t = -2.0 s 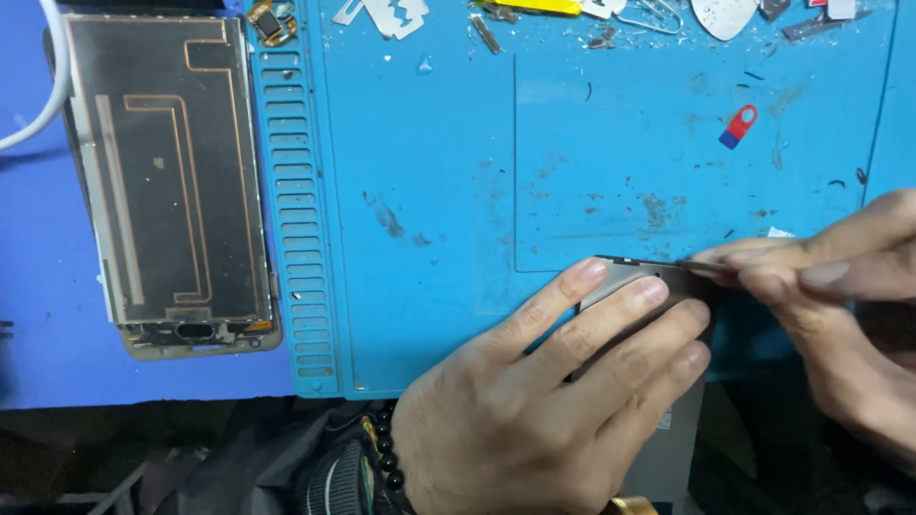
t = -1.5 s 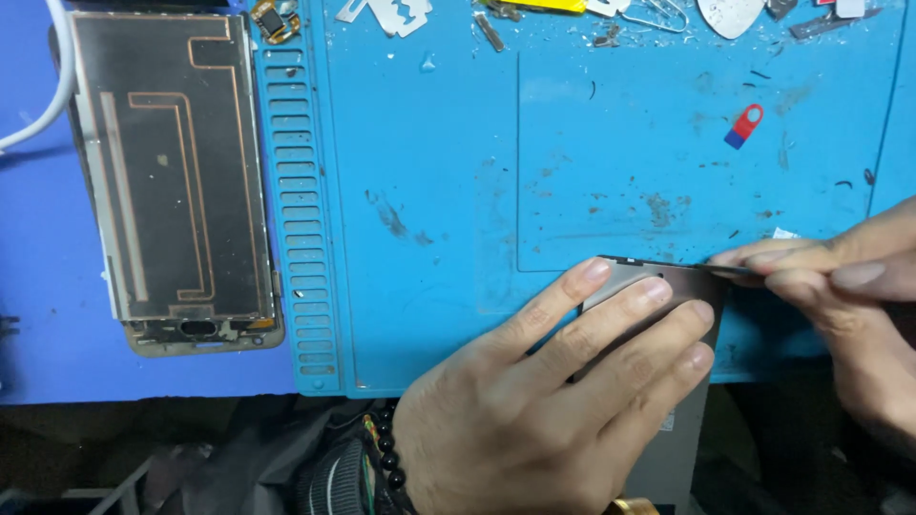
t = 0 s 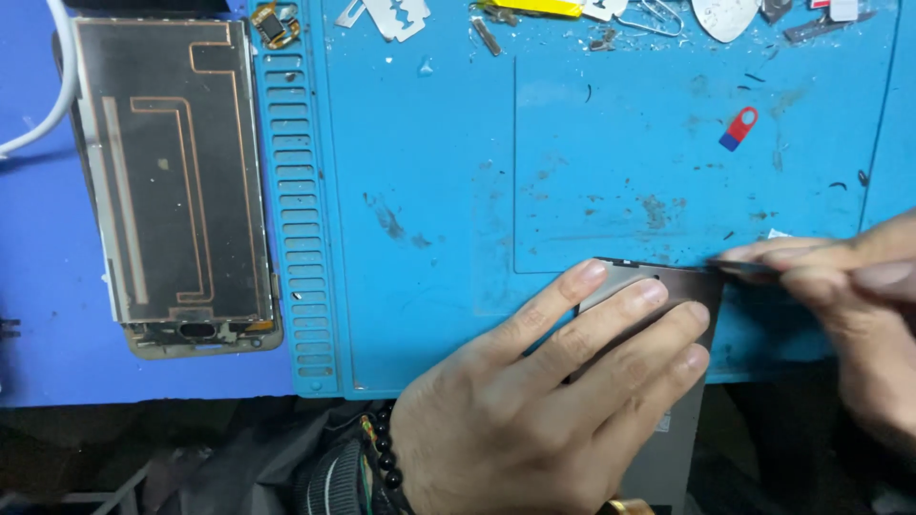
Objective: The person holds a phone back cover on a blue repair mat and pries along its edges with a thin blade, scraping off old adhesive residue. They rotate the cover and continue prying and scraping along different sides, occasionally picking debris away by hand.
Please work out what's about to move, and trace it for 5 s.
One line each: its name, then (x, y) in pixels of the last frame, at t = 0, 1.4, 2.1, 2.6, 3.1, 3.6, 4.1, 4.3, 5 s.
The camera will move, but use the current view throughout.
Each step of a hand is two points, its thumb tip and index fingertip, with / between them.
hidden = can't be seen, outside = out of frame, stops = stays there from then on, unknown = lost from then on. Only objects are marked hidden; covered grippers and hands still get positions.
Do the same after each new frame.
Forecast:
gray phone back panel with flex cable: (634, 402) (627, 406) (631, 407) (627, 415) (648, 458) (661, 490) (656, 483) (652, 475) (636, 466)
thin metal pry tool: (801, 276) (785, 285) (790, 291) (828, 262) (799, 294) (797, 319) (877, 212) outside (817, 317)
left hand: (674, 424)/(699, 347) (661, 393)/(689, 352) (660, 398)/(695, 352) (653, 408)/(706, 369) (684, 453)/(739, 440) outside/(728, 494) (687, 498)/(737, 496) (690, 494)/(733, 485) (671, 475)/(714, 470)
right hand: (808, 282)/(768, 268) (775, 290)/(743, 289) (783, 291)/(744, 287) (833, 253)/(814, 254) (739, 329)/(743, 327) (753, 345)/(752, 370) (839, 248)/(814, 230) (862, 206)/(870, 186) (757, 358)/(745, 377)

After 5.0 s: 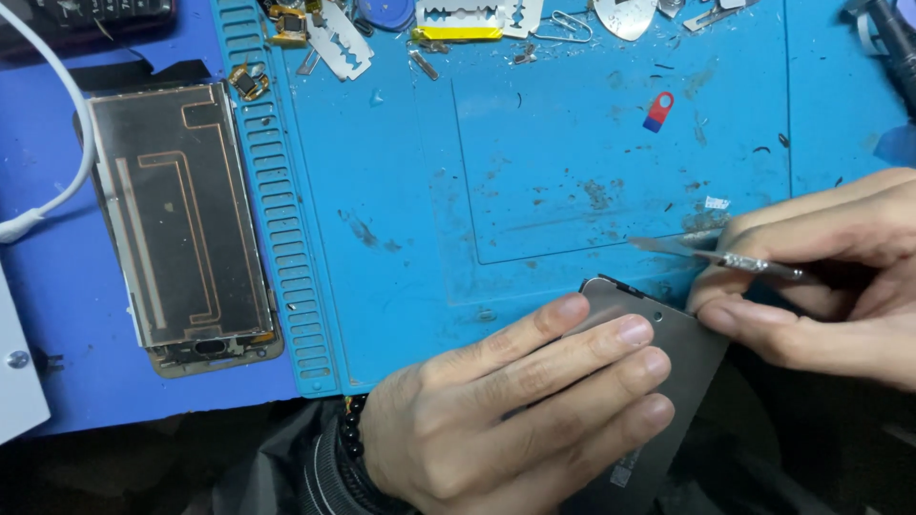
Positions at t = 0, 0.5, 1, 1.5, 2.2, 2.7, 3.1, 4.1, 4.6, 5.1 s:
gray phone back panel with flex cable: (598, 412) (649, 349) (598, 266) (577, 270) (533, 254) (522, 262) (536, 260) (540, 264) stops
thin metal pry tool: (766, 267) (826, 163) (796, 165) (882, 281) (811, 279) (766, 323) (785, 321) (792, 308) (795, 318) (797, 328)
left hand: (632, 417)/(660, 404) (556, 370)/(594, 320) (617, 367)/(615, 247) (561, 363)/(603, 269) (654, 304)/(670, 235) (635, 260)/(653, 242) (659, 256)/(664, 249) stops
right hand: (720, 314)/(712, 333) (780, 257)/(761, 260) (729, 223)/(718, 221) (846, 256)/(827, 258) (815, 273)/(799, 260) (765, 338)/(753, 304) (770, 333)/(773, 311) (728, 304)/(765, 297) (737, 321)/(758, 302) (740, 332)/(756, 316)

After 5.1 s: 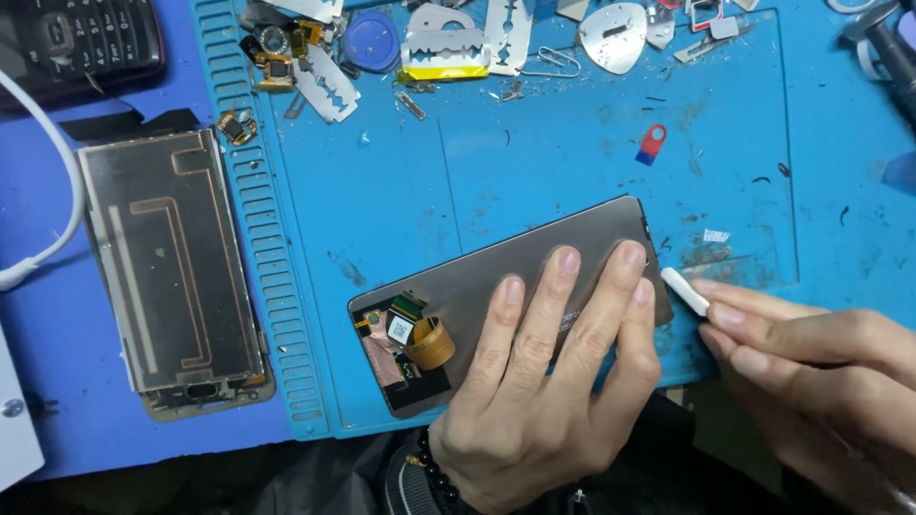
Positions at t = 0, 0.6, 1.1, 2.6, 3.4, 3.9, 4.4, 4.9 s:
thin metal pry tool: (776, 369) (773, 361) (785, 351) (778, 347) (777, 377) (763, 350) (785, 357) (780, 345)
left hand: (631, 293)/(630, 289) (628, 303)/(628, 295) (633, 303)/(631, 296) (637, 315)/(625, 306) (608, 308)/(618, 288) (607, 295)/(615, 288) stops
right hand: (718, 371)/(732, 356) (708, 355)/(711, 336) (699, 329)/(732, 339) (693, 302)/(741, 320) (689, 332)/(706, 330) (694, 325)/(697, 321) (710, 327)/(696, 333) (694, 312)/(721, 327)

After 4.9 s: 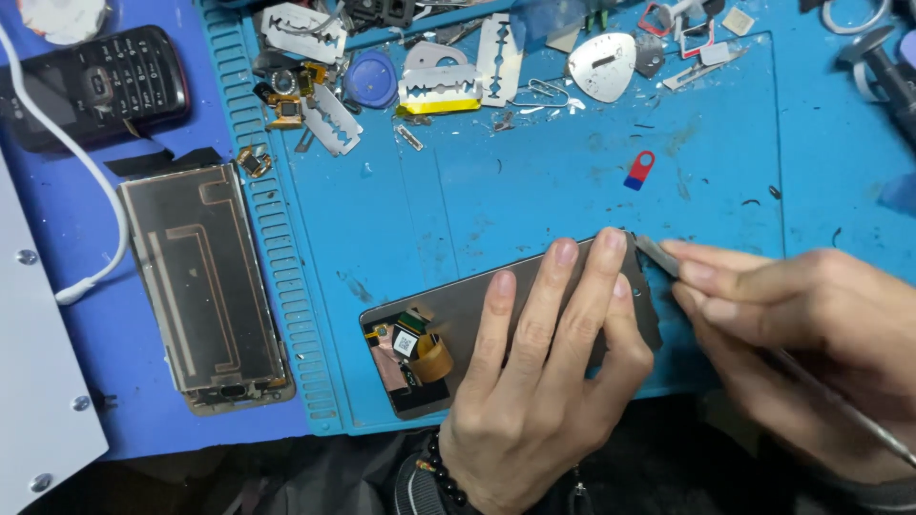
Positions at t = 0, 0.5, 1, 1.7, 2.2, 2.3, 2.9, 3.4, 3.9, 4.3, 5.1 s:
thin metal pry tool: (780, 355) (798, 374) (777, 362) (784, 369) (784, 376) (796, 390) (785, 379) (796, 386) (791, 401) (809, 415) outside
left hand: (609, 298)/(615, 296) (613, 296)/(617, 306) (608, 304)/(616, 305) (612, 306)/(620, 307) (613, 305)/(619, 310) (614, 307)/(621, 312) (613, 308)/(620, 310) (611, 310)/(617, 311) (610, 312)/(621, 307) (610, 316)/(622, 311) (616, 326)/(623, 333)
right hand: (695, 319)/(721, 335) (709, 325)/(756, 346) (687, 321)/(720, 339) (694, 339)/(721, 348) (696, 336)/(734, 355) (698, 330)/(739, 360) (694, 338)/(725, 350) (700, 337)/(754, 375) (702, 362)/(732, 373) (701, 360)/(745, 389) (811, 346)/(863, 335)

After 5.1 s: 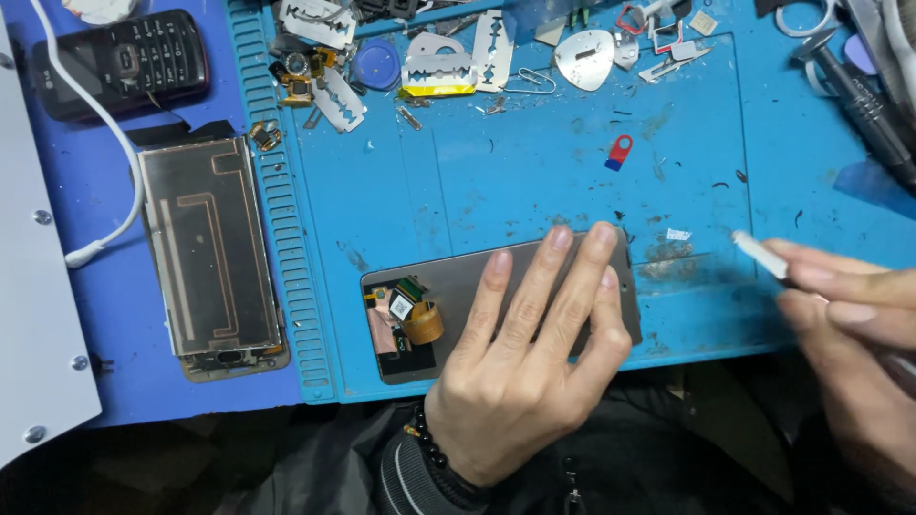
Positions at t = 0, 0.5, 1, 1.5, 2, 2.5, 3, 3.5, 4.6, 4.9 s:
thin metal pry tool: (876, 349) (868, 238) (779, 225) (793, 241) (781, 228) (799, 250) (786, 259) (770, 259) (818, 265) (808, 254)
left hand: (597, 294)/(603, 299) (608, 332)/(627, 301) (614, 300)/(625, 288) (620, 304)/(619, 299) (625, 306)/(621, 305) (623, 302)/(618, 304) (618, 299)/(621, 293) (621, 300)/(620, 297) (619, 298)/(612, 302) (620, 301)/(613, 304)
right hand: (781, 319)/(827, 304) (833, 232)/(813, 227) (755, 220)/(736, 216) (763, 241)/(719, 240) (762, 218)/(743, 218) (767, 244)/(736, 241) (754, 258)/(720, 262) (746, 251)/(718, 257) (782, 260)/(737, 260) (776, 251)/(739, 256)

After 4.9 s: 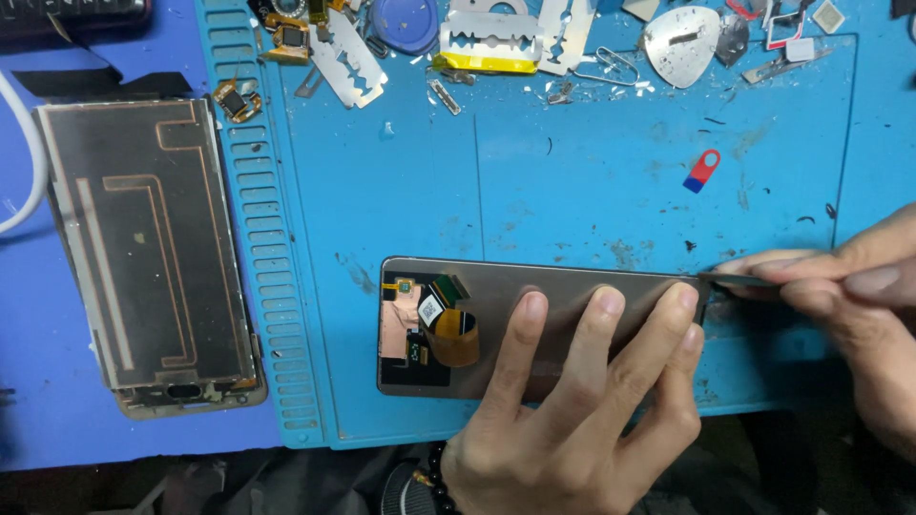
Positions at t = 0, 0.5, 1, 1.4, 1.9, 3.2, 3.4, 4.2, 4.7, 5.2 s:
thin metal pry tool: (844, 289) (848, 287) (843, 288) (813, 289) (811, 298) (802, 301) (806, 300) (804, 303) (849, 298) (874, 274)
right hand: (809, 282)/(766, 281) (811, 277)/(769, 272) (805, 280)/(807, 271) (787, 275)/(761, 280) (785, 290)/(749, 288) (769, 287)/(750, 285) (780, 291)/(776, 289) (763, 296)/(740, 295) (801, 289)/(764, 282) (850, 284)/(826, 237)

